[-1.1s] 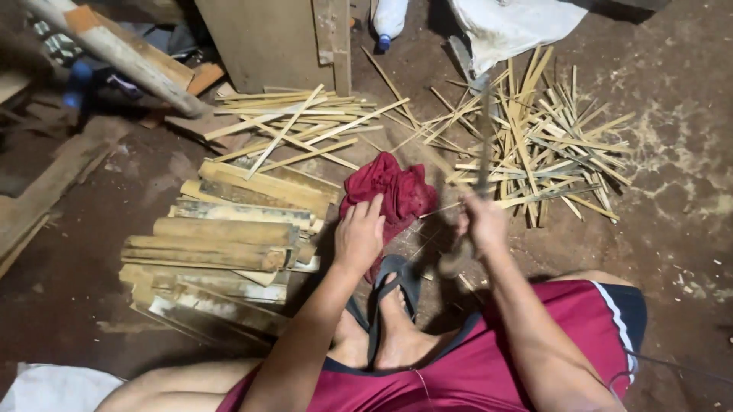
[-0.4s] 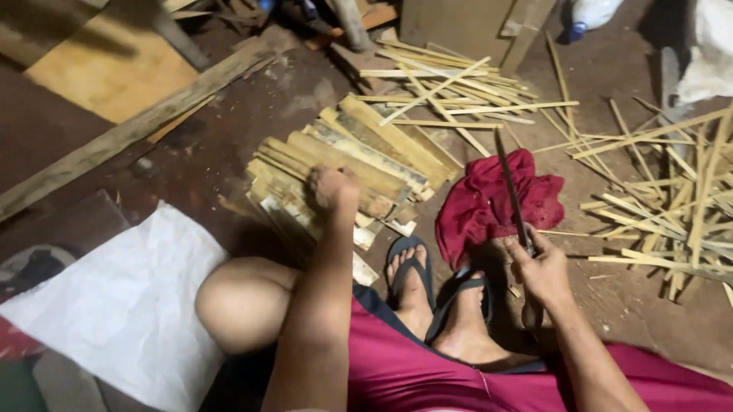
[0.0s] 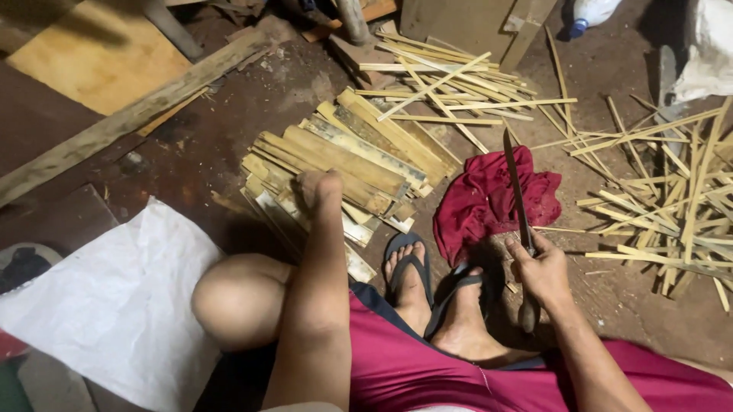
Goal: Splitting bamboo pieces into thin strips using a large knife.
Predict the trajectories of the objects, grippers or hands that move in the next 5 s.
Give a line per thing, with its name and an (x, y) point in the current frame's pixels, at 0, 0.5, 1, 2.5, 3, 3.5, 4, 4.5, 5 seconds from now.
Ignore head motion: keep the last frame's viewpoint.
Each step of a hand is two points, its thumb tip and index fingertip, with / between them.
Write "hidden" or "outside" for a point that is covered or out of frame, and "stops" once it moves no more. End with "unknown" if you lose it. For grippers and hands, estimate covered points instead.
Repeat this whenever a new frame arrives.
large knife with wooden handle: (521, 223) (521, 223) (558, 203) (522, 169) (519, 177) (508, 189) (514, 164) (520, 166) (524, 196)
wide bamboo slat: (312, 183) (315, 179) (475, 95) (538, 190) (525, 197) (512, 194) (554, 188) (561, 193) (530, 198)
left hand: (334, 172)/(306, 185) (342, 170)/(330, 182) (470, 150)/(466, 138) (537, 194)/(530, 198) (519, 156)/(502, 117) (513, 144)/(511, 139) (532, 190)/(529, 197) (535, 197)/(527, 205) (586, 62)/(602, 6)
right hand: (509, 243)/(516, 236) (508, 245)/(515, 234) (540, 227)/(545, 221) (527, 254)/(541, 233) (528, 262)/(539, 279) (511, 254)/(523, 263) (518, 254)/(531, 242) (524, 256)/(533, 249) (525, 264)/(526, 272)

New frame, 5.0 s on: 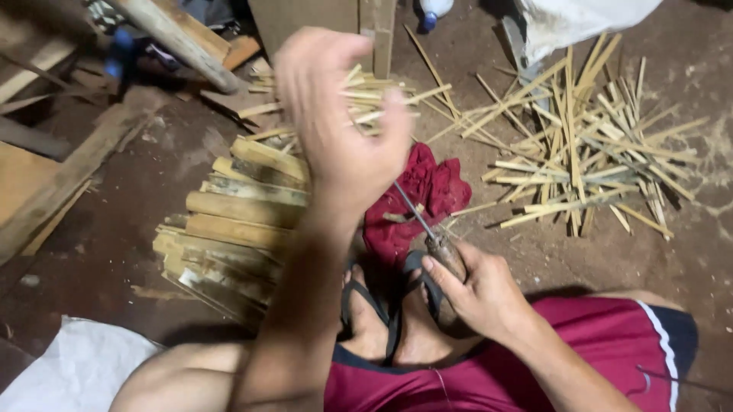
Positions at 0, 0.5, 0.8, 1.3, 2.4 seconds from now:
large knife with wooden handle: (410, 206) (432, 208) (493, 162) (437, 231) (389, 177)
wide bamboo slat: (395, 216) (418, 180) (405, 199) (370, 163) (395, 203)
thin bamboo strip: hidden hidden (451, 201) (486, 224) (486, 224)
left hand: (391, 88)/(371, 46) (444, 178)/(444, 175) (420, 173)/(425, 176) (330, 101)/(347, 124) (413, 197)/(421, 194)
right hand: (430, 269)/(436, 274) (428, 238)/(444, 245) (491, 203)/(504, 208) (448, 279)/(452, 292) (426, 254)/(430, 227)

